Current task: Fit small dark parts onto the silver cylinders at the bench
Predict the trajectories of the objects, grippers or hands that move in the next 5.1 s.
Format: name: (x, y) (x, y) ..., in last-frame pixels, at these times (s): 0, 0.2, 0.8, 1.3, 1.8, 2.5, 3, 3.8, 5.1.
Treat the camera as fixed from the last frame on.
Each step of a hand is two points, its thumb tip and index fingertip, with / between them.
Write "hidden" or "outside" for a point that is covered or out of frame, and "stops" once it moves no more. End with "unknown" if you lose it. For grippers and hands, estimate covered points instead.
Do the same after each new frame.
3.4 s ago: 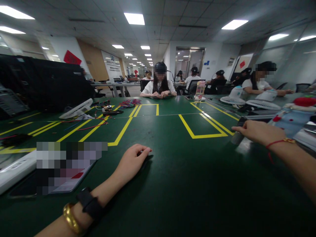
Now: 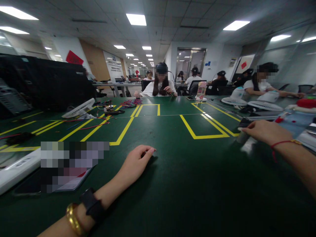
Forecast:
silver metal cylinder: (242, 137) (242, 137) (243, 136) (185, 157) (180, 167) (196, 145) (218, 142) (239, 139) hidden
left hand: (154, 148)/(156, 152) (154, 149)/(156, 152) (155, 149)/(156, 153) (155, 149)/(156, 153) (177, 158)/(181, 159) (157, 152)/(161, 148) (146, 145)/(148, 144) (147, 146)/(149, 146) (148, 147)/(150, 147)

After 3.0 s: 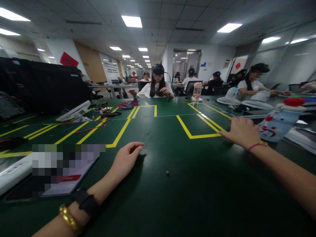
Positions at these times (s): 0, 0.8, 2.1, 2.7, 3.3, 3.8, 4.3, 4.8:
silver metal cylinder: (210, 141) (232, 137) hidden (172, 169) (175, 166) (196, 141) (233, 139) (233, 139)
small dark ring part: (167, 172) hidden hidden hidden (171, 151) (171, 173) (171, 173) (185, 147)
left hand: (142, 146)/(144, 145) (143, 147)/(146, 147) (144, 148)/(146, 148) (145, 148)/(146, 148) (168, 156)/(171, 155) (156, 154)/(159, 149) (139, 141)/(142, 144) (140, 143)/(144, 145)
right hand: (218, 130)/(225, 125) (233, 129)/(236, 131) unknown

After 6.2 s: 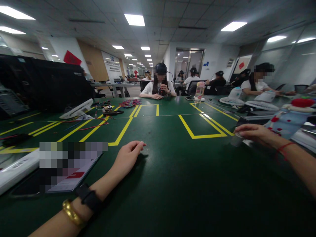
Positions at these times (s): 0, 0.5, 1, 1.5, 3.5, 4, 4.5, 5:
silver metal cylinder: (237, 140) (236, 140) (176, 163) (177, 163) (239, 137) stops
left hand: (144, 143)/(145, 145) (144, 143)/(146, 145) (145, 143)/(147, 146) (173, 153)/(176, 155) (149, 146)/(150, 148) stops
right hand: (240, 133)/(237, 131) (242, 134)/(234, 130) (181, 162)/(172, 152) (178, 174)/(172, 156) (247, 126)/(245, 127) (248, 127)/(247, 128) (246, 127)/(246, 129) (243, 129)/(246, 130)

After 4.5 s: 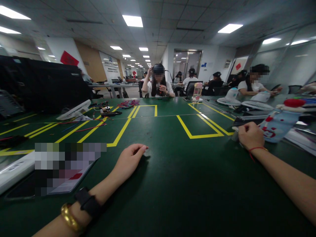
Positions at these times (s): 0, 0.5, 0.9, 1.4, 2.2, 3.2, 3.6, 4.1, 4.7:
silver metal cylinder: (235, 136) (235, 136) (237, 135) (169, 161) (165, 153) (169, 162) (169, 162) (180, 153) (234, 136)
left hand: (146, 146)/(148, 149) (146, 146)/(148, 148) (145, 145)/(147, 147) (155, 156)/(154, 143) (166, 159)/(165, 156) (167, 170)/(169, 165) (168, 155)/(170, 155) (165, 165)/(167, 157) (141, 143)/(140, 139)
right hand: (241, 127)/(242, 129) (239, 128)/(242, 129) (237, 132)/(239, 128) (175, 153)/(171, 149) (177, 155)/(171, 146) (174, 168)/(165, 151) (170, 171)/(167, 151) (180, 156)/(180, 144) (226, 135)/(236, 127)

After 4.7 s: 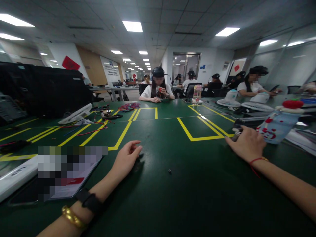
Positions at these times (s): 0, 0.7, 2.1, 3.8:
right hand: (226, 137)/(236, 129) (235, 132)/(234, 132) (239, 131)/(238, 130) (242, 145)/(244, 143)

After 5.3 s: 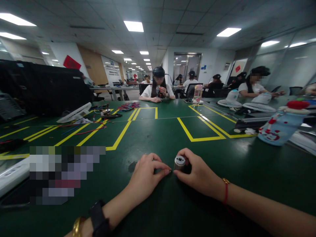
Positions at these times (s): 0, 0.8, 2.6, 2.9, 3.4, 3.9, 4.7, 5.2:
silver metal cylinder: (179, 165) hidden (235, 137) (235, 136) (235, 136) (178, 157) (176, 164) (223, 133)
small dark ring part: (171, 170) (170, 172) hidden hidden hidden hidden (171, 158) (169, 173)
left hand: (169, 169)/(171, 169) (142, 148)/(144, 149) (142, 149)/(144, 152) (141, 149)/(144, 152) (141, 149)/(143, 152) (142, 150)/(144, 153) (168, 159)/(170, 160) (142, 150)/(145, 148)
right hand: (177, 173)/(177, 161) (222, 128)/(230, 122) unknown

